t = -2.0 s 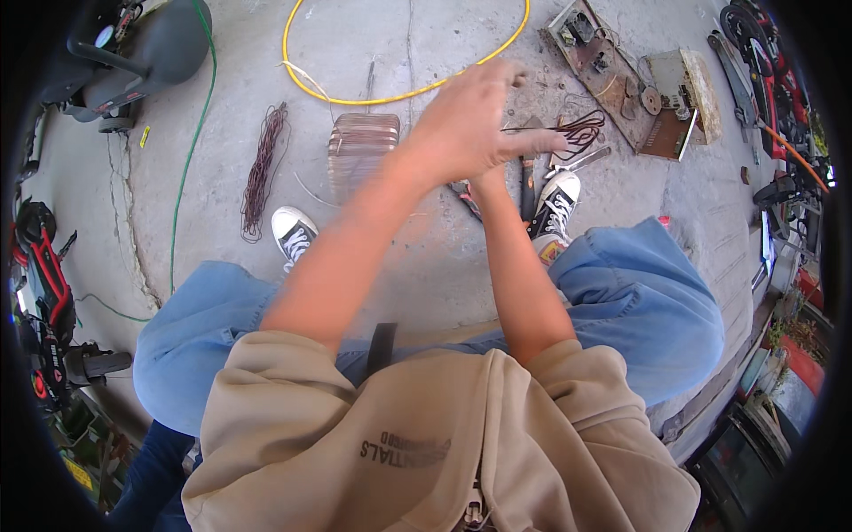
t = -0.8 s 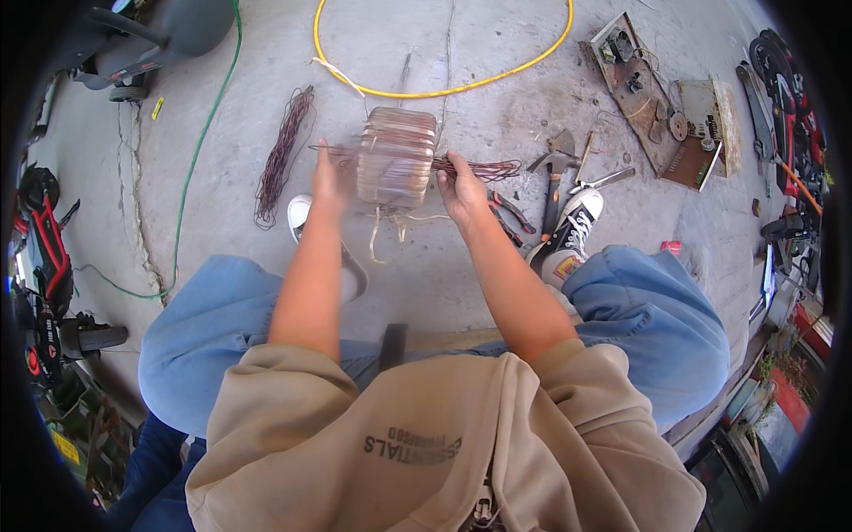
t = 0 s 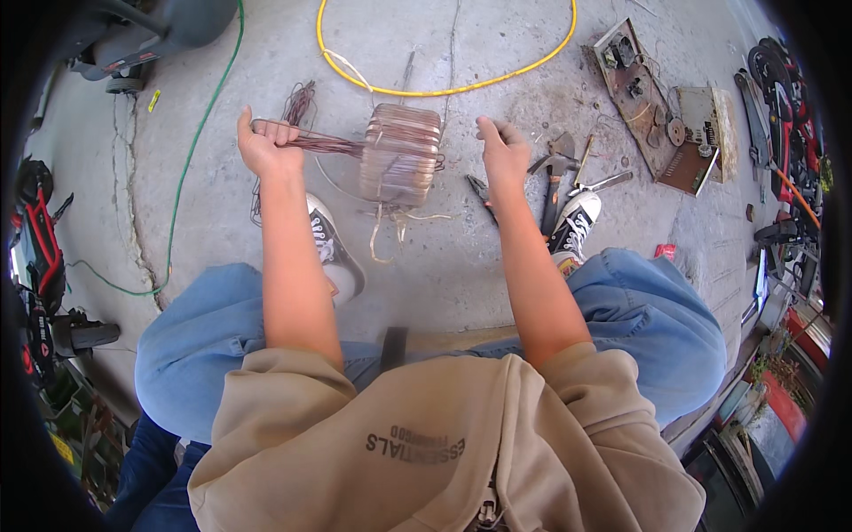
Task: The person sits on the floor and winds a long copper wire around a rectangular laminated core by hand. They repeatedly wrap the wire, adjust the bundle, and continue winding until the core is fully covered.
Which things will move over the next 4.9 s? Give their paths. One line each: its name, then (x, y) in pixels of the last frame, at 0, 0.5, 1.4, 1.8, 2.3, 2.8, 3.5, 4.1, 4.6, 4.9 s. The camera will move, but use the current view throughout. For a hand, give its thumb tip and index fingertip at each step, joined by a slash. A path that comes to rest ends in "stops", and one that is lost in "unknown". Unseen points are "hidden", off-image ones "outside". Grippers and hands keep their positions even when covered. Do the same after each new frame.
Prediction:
dark copper wire bundle: (319, 142) (300, 125) (629, 141) (512, 154) (541, 181) (493, 160) (468, 159) (436, 167) (322, 130) (294, 137)
left hand: (247, 110)/(256, 140) (217, 67)/(223, 99) (649, 172)/(614, 138) (695, 172)/(662, 161) (666, 236)/(650, 215) (344, 116)/(349, 116) (370, 155)/(375, 149) (311, 132)/(336, 125) (252, 100)/(258, 123) (220, 112)/(224, 133)
right hand: (479, 121)/(477, 127) (390, 137)/(390, 132) (492, 104)/(511, 78) (518, 101)/(512, 127) (498, 131)/(485, 160) (475, 136)/(462, 154) (491, 139)/(480, 147) (441, 152)/(430, 153) (478, 157)/(468, 161) (450, 138)/(449, 137)

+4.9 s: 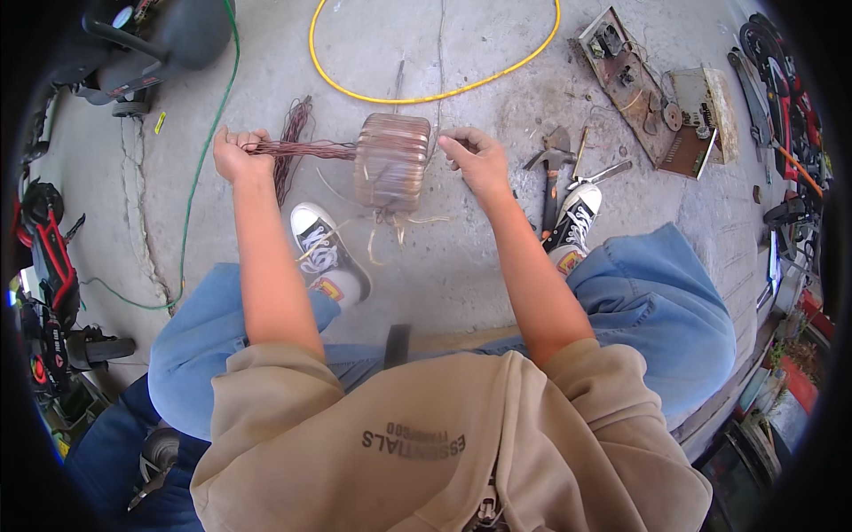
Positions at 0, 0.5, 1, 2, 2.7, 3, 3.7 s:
dark copper wire bundle: (296, 149) (397, 94) (486, 154) (482, 166) (475, 159) (464, 167) (397, 163)
left hand: (225, 128)/(229, 148) (646, 131)/(526, 134) (695, 171)/(625, 187) (362, 157)/(372, 144) (370, 168)/(378, 165) (364, 162)/(374, 155) (311, 151)/(317, 153)
right hand: (443, 140)/(443, 139) (413, 145)/(423, 80) (523, 113)/(528, 157) (466, 145)/(457, 162) (480, 135)/(466, 148) (487, 154)/(479, 158) (440, 149)/(427, 159)

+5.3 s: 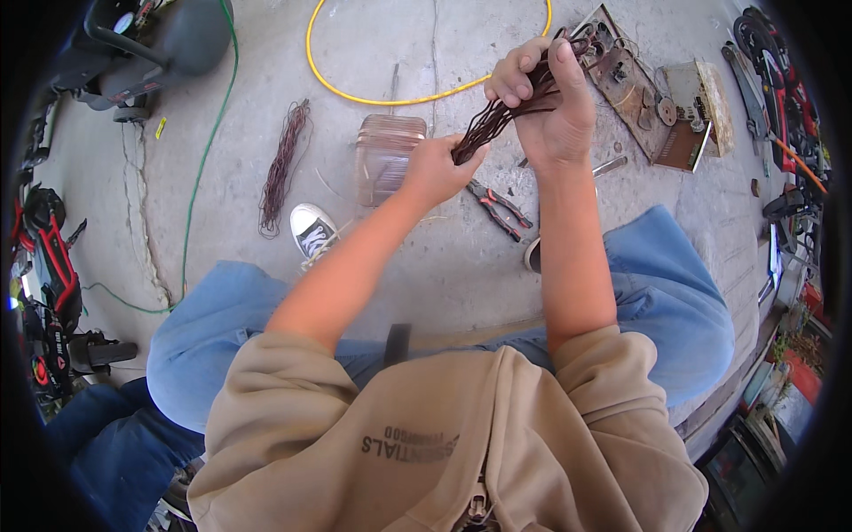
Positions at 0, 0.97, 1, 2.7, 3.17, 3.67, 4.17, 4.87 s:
dark copper wire bundle: (503, 110) (477, 164) (470, 167) (452, 112) (453, 120) (525, 157) (456, 168) (431, 162)
left hand: (483, 152)/(465, 158) (359, 156)/(369, 155) (358, 157)/(368, 156) (603, 96)/(558, 113) (618, 181)/(621, 147) (351, 125)/(361, 127) (346, 160)/(363, 152) (303, 148)/(322, 158)
right hand: (561, 43)/(532, 70) (538, 148)/(530, 163) (529, 155)/(521, 169) (421, 96)/(425, 107) (487, 95)/(478, 125) (552, 126)/(541, 150) (471, 144)/(465, 160) (475, 152)/(471, 159)

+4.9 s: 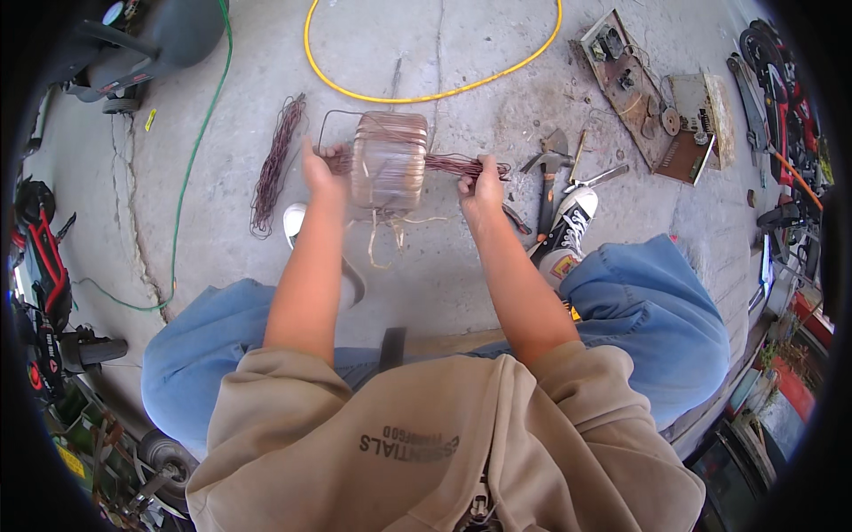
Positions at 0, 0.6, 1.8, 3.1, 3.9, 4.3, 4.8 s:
dark copper wire bundle: (433, 162) (284, 147) (472, 78) (576, 99) (508, 145) (515, 127) (473, 162)
left hand: (299, 143)/(318, 154) (189, 130)/(224, 137) (517, 120)/(479, 75) (637, 106)/(582, 110) (298, 138)/(286, 145) (349, 130)/(357, 141) (366, 170)/(377, 166)
right hand: (478, 153)/(473, 160) (445, 127)/(456, 119) (465, 96)/(433, 84) (430, 143)/(432, 148) (502, 124)/(498, 153) (495, 110)/(488, 133) (466, 142)/(456, 156)

